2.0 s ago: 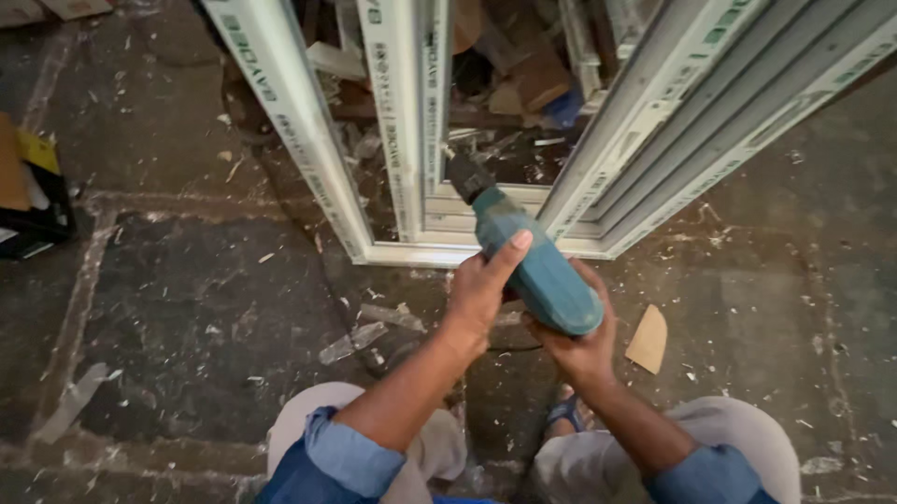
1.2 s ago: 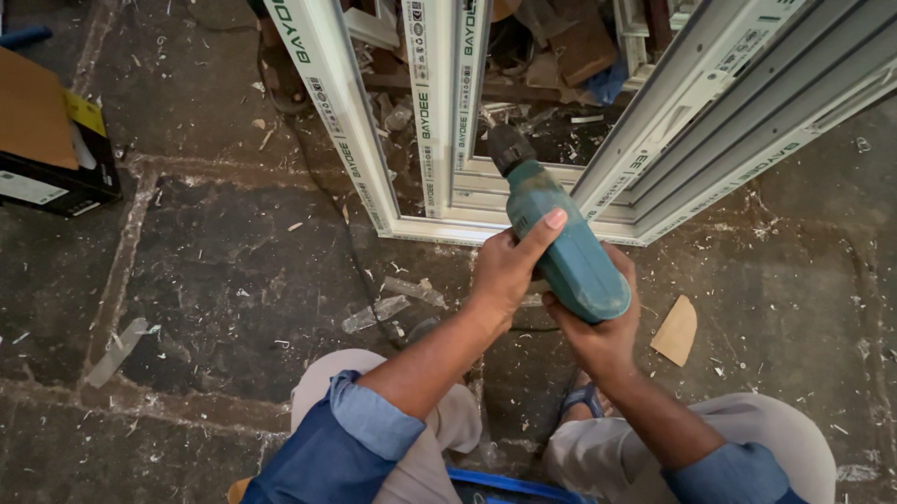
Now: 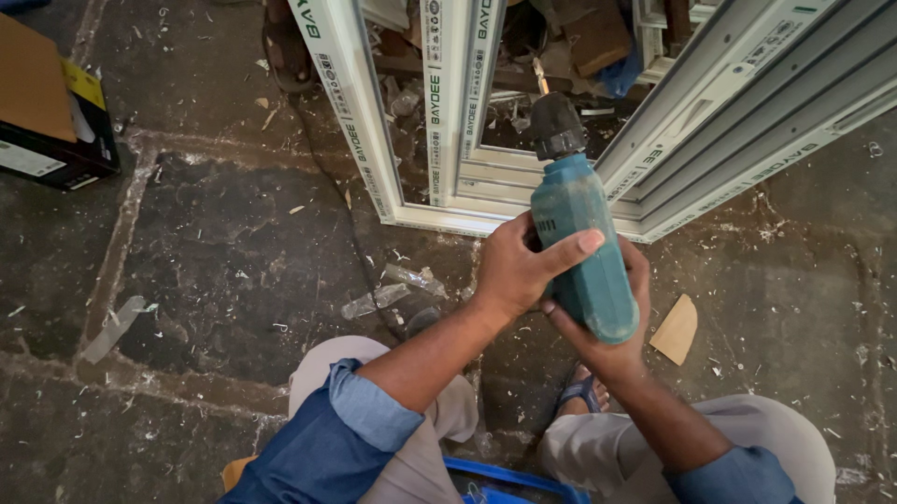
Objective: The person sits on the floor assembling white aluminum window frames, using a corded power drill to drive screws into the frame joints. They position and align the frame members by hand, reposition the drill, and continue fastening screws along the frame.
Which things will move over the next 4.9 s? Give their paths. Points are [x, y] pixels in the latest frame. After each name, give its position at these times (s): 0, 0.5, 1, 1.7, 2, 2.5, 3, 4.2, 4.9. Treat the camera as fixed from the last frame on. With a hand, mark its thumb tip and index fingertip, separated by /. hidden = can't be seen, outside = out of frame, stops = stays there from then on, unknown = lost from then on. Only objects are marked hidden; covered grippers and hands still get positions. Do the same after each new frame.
teal corded power drill: [579, 231] [573, 228] [565, 230] [607, 233] [726, 265] [676, 298] [656, 283] [651, 276] [647, 274]
left hand: [589, 242]/[575, 226] [582, 234]/[577, 207] [568, 214]/[586, 221] [598, 204]/[621, 210] [701, 224]/[698, 253] [607, 156]/[622, 136] [676, 132]/[648, 72] [677, 116]/[651, 71] [678, 114]/[651, 75]
right hand: [545, 305]/[613, 241] [546, 325]/[606, 222] [527, 333]/[609, 217] [567, 318]/[646, 246] [681, 321]/[704, 287] [681, 325]/[673, 301] [640, 322]/[680, 293] [629, 317]/[681, 292] [622, 315]/[676, 290]

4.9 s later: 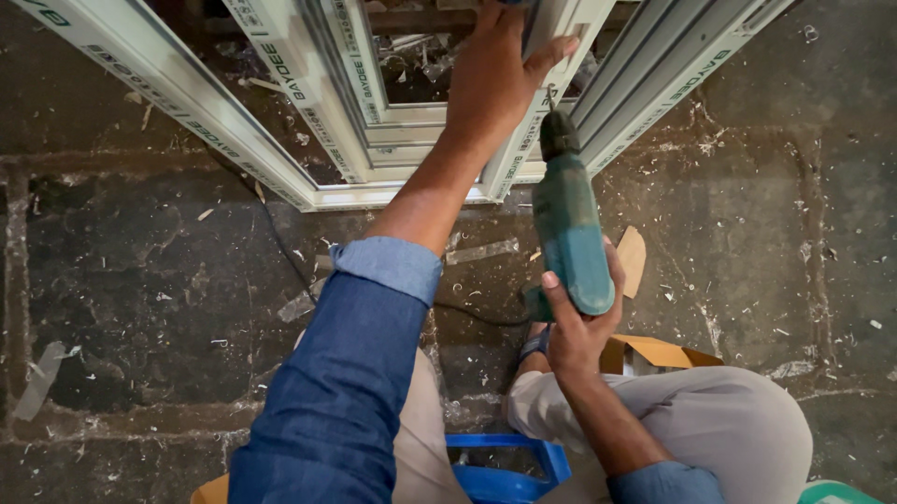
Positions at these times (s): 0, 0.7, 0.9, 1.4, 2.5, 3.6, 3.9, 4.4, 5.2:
teal corded power drill: [569, 228] [568, 227] [564, 225] [561, 227] [552, 227] [550, 231] [550, 232] [555, 232] [558, 235]
left hand: [572, 42]/outside [569, 41]/[531, 7] [570, 41]/[533, 4] [571, 41]/[529, 6] [565, 56]/[530, 7] [566, 53]/[532, 6] [567, 55]/[532, 8] [569, 56]/[528, 11] [572, 59]/[530, 15]
right hand: [549, 278]/[602, 240] [543, 275]/[601, 240] [535, 272]/[591, 238] [556, 267]/[587, 242] [524, 263]/[584, 232] [535, 266]/[575, 236] [535, 270]/[574, 240] [547, 270]/[589, 240] [546, 275]/[588, 242]

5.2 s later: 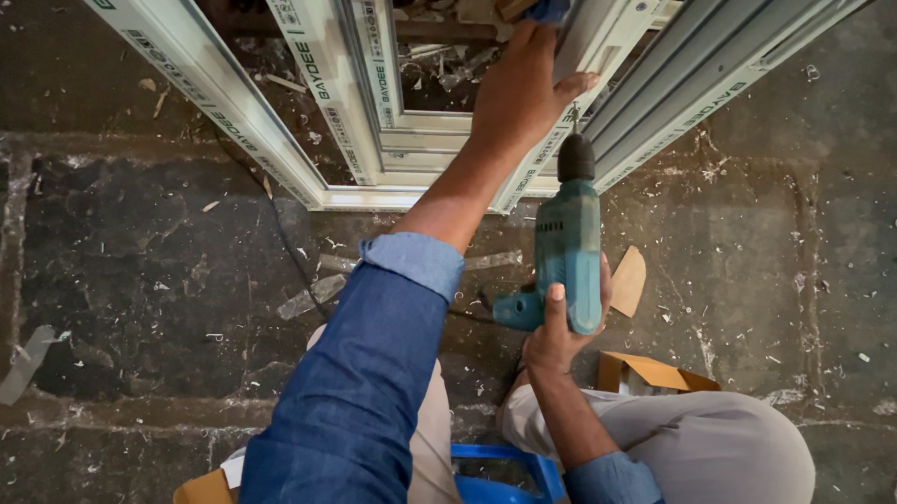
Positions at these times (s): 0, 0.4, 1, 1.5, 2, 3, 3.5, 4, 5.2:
teal corded power drill: [568, 249] [565, 250] [555, 257] [530, 257] [571, 235] [529, 255] [541, 255] [540, 256] [527, 252]
left hand: [593, 79]/[554, 34] [573, 68]/[530, 107] [574, 113]/[572, 121] [512, 92]/[507, 112] [477, 86]/[480, 99] [459, 77]/[466, 96] [463, 74]/[467, 93] [481, 82]/[487, 93] [483, 94]/[498, 104]
right hand: [555, 288]/[596, 259] [550, 288]/[599, 260] [540, 293]/[588, 269] [531, 296]/[561, 262] [615, 257]/[575, 228] [568, 292]/[552, 245] [588, 284]/[552, 250] [604, 284]/[534, 259] [499, 331]/[559, 249]

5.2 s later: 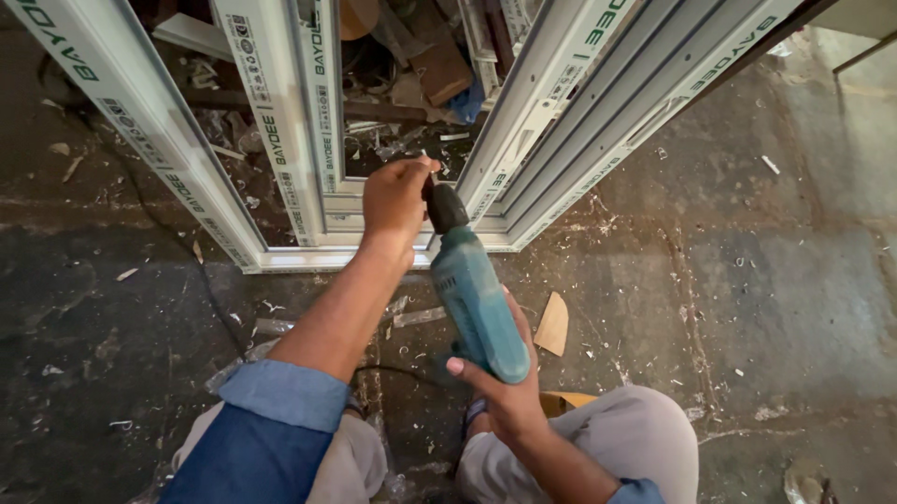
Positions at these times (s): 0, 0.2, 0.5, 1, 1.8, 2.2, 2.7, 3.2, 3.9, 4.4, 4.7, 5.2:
teal corded power drill: [474, 294] [476, 299] [487, 321] [512, 309] [516, 305] [516, 304] [515, 303] [516, 300] stops
left hand: [425, 162]/[438, 171] [438, 168]/[449, 173] [478, 187]/[486, 201] unknown
right hand: [456, 368]/[500, 291] [452, 371]/[498, 298] [452, 379]/[516, 323] [479, 361]/[539, 316] [488, 350]/[543, 306] [487, 349]/[543, 307] [487, 349]/[544, 307] [487, 344]/[544, 300] [488, 332]/[543, 294] [483, 332]/[533, 298] stops

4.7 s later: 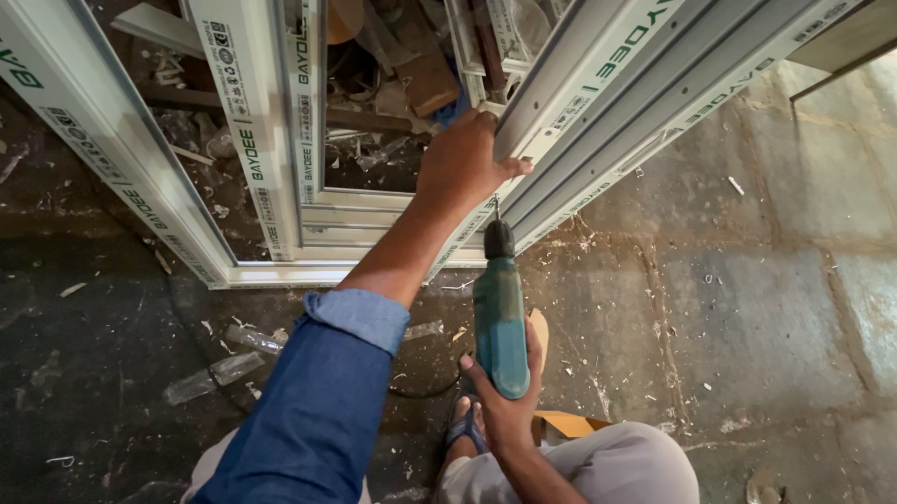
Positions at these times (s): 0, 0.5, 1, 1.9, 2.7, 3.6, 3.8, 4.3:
right hand: [465, 362]/[521, 322] [465, 363]/[522, 322] [465, 364]/[522, 323] [479, 359]/[520, 323] [470, 354]/[489, 332] [471, 355]/[505, 319] [471, 358]/[503, 323] [465, 358]/[511, 324]

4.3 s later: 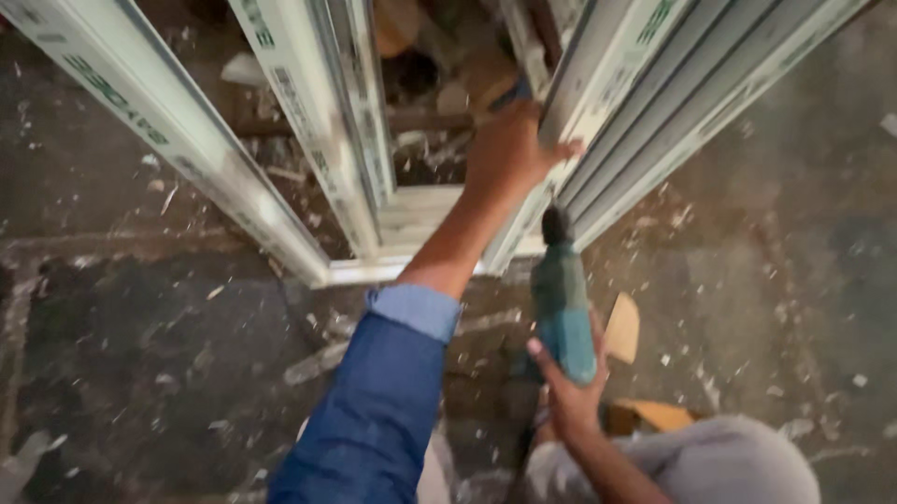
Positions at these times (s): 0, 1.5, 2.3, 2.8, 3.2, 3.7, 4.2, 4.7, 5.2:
teal corded power drill: [562, 305] [563, 302] [562, 298] [567, 300] [575, 298] [579, 299] [569, 310] [530, 332] [499, 293]
left hand: [582, 149]/[547, 120] [577, 146]/[547, 104] [576, 145]/[545, 100] [579, 150]/[539, 124] [582, 150]/[542, 120] [584, 148]/[541, 116] [584, 148]/[543, 118] [528, 122]/[470, 129] [321, 402]/[328, 373]
right hand: [535, 346]/[585, 310] [532, 344]/[591, 303] [532, 340]/[589, 300] [543, 337]/[592, 299] [563, 335]/[598, 299] [565, 335]/[605, 297] [562, 338]/[586, 305] [546, 319]/[524, 328] [514, 264]/[501, 263]

